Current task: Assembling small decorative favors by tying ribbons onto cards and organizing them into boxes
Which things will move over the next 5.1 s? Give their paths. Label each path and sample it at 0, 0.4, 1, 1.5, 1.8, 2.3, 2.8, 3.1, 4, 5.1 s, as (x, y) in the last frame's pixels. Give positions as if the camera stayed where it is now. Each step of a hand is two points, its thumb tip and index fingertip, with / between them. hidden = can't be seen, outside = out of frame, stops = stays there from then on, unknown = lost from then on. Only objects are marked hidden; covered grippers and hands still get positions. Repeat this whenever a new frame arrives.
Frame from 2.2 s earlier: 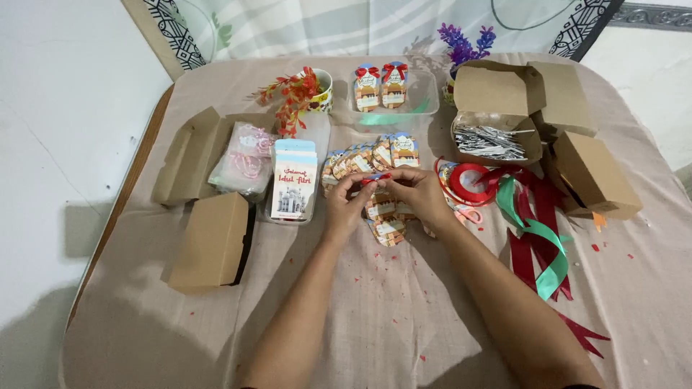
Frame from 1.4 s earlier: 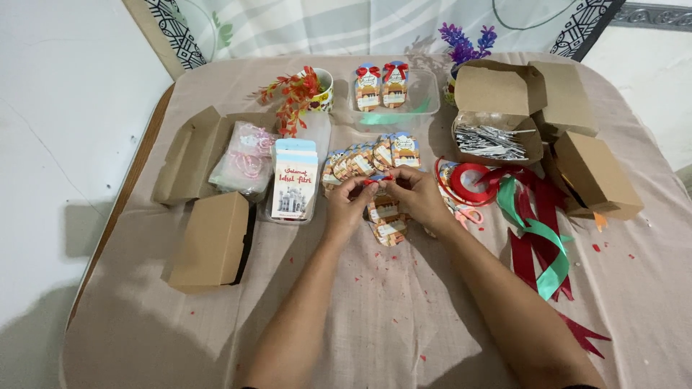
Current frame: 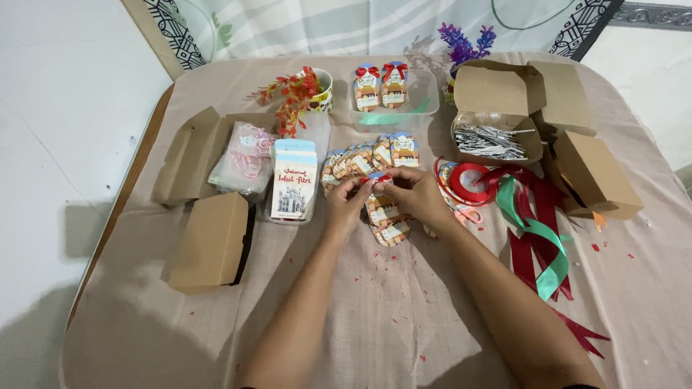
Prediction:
right hand: (375, 193)/(377, 181) (378, 183)/(380, 181) (379, 184)/(381, 185) (381, 181)/(381, 183) (373, 186)/(377, 181) (381, 183)/(381, 182) (382, 181)/(380, 182) (383, 180)/(380, 182) (381, 181)/(382, 184) (375, 183)/(378, 184)

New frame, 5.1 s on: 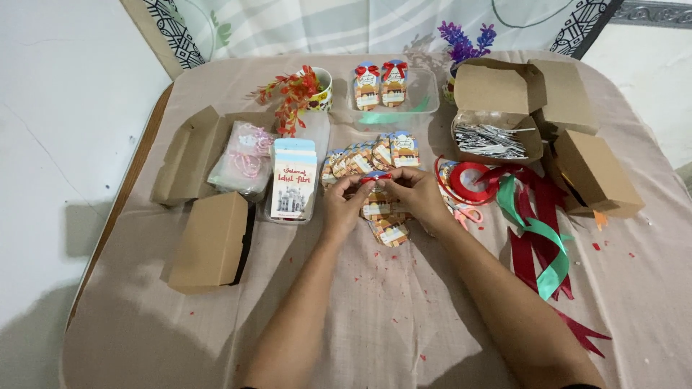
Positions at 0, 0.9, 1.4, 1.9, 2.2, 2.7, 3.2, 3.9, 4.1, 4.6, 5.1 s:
right hand: (375, 183)/(378, 184) (375, 182)/(377, 179) (378, 183)/(379, 185) (379, 184)/(380, 184) (380, 183)/(383, 183) (377, 185)/(379, 186) (376, 184)/(377, 184) (382, 183)/(383, 183) (382, 186)/(381, 185) (381, 175)/(380, 176) (381, 181)/(382, 170)

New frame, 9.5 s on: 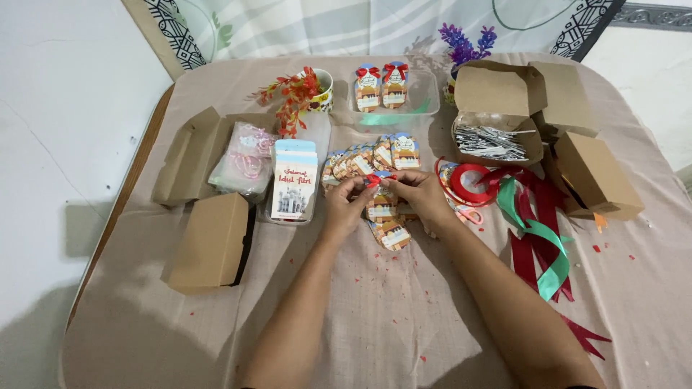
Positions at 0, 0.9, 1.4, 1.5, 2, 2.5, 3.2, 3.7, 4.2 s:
mosque-print card with red bow: (381, 197) (377, 195) (376, 189) (377, 187) (372, 181) (378, 175) (391, 144) (406, 71) (381, 88)
left hand: (377, 188)/(373, 182) (373, 186)/(368, 176) (371, 183)/(361, 171) (376, 187)/(364, 173) (371, 182)/(356, 168) (372, 187)/(358, 171) (375, 184)/(361, 169) (374, 188)/(368, 177) (377, 192)/(370, 181)
right hand: (379, 184)/(381, 185) (374, 187)/(374, 182) (381, 186)/(384, 183) (382, 183)/(384, 179) (382, 182)/(385, 170) (417, 151)/(415, 147) (413, 119)/(408, 125) (418, 44)/(422, 43) (392, 63)/(393, 62)

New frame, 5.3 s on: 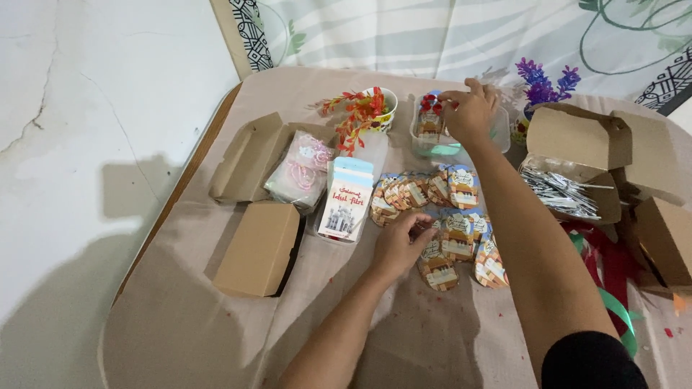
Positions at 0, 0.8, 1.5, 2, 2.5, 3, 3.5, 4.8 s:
thin red ribbon: (497, 225) (497, 225) (497, 225) (497, 225) (497, 225) (497, 225) (497, 225) (465, 243)
left hand: (433, 229)/(429, 219) (433, 230)/(431, 221) (430, 232)/(427, 219) (429, 233)/(428, 220) (429, 234)/(426, 221) (432, 234)/(433, 225) (435, 236)/(437, 227) (468, 259)/(466, 240)
right hand: (445, 103)/(442, 98) (439, 134)/(454, 142) (442, 131)/(447, 134) (444, 125)/(447, 121) (443, 124)/(444, 125) (457, 117)/(453, 119) (505, 188)/(510, 191) (477, 254)/(472, 248)

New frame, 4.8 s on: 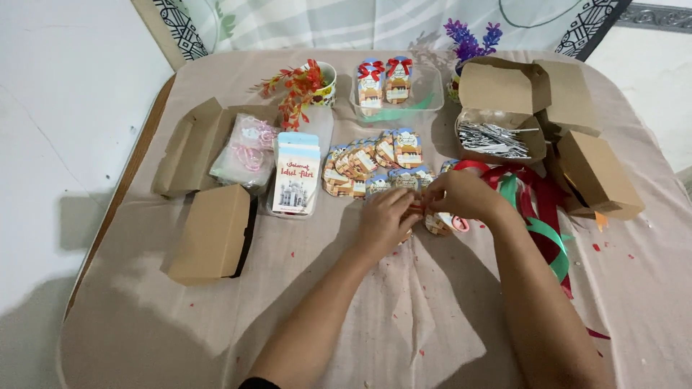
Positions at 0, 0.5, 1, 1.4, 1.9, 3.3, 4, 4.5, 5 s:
thin red ribbon: (421, 204) (434, 204) (428, 205) (424, 204) (424, 203) (415, 196) (406, 194) stops
small pink scissors: (455, 220) (455, 220) (465, 218) (474, 221) (482, 227) (484, 218) (492, 218) (504, 209) (511, 210)
left hand: (418, 215)/(415, 198) (411, 210)/(415, 205) (396, 203)/(398, 186) (395, 197)/(397, 179) (394, 201)/(393, 186) (465, 213)/(470, 209) stops
right hand: (427, 209)/(423, 205) (468, 212)/(470, 211) (460, 221)/(472, 206) (468, 232)/(475, 213) (473, 240)/(480, 221) (489, 231)/(492, 223) (488, 224)/(491, 212) (507, 218)/(504, 206) (510, 219)/(512, 207)

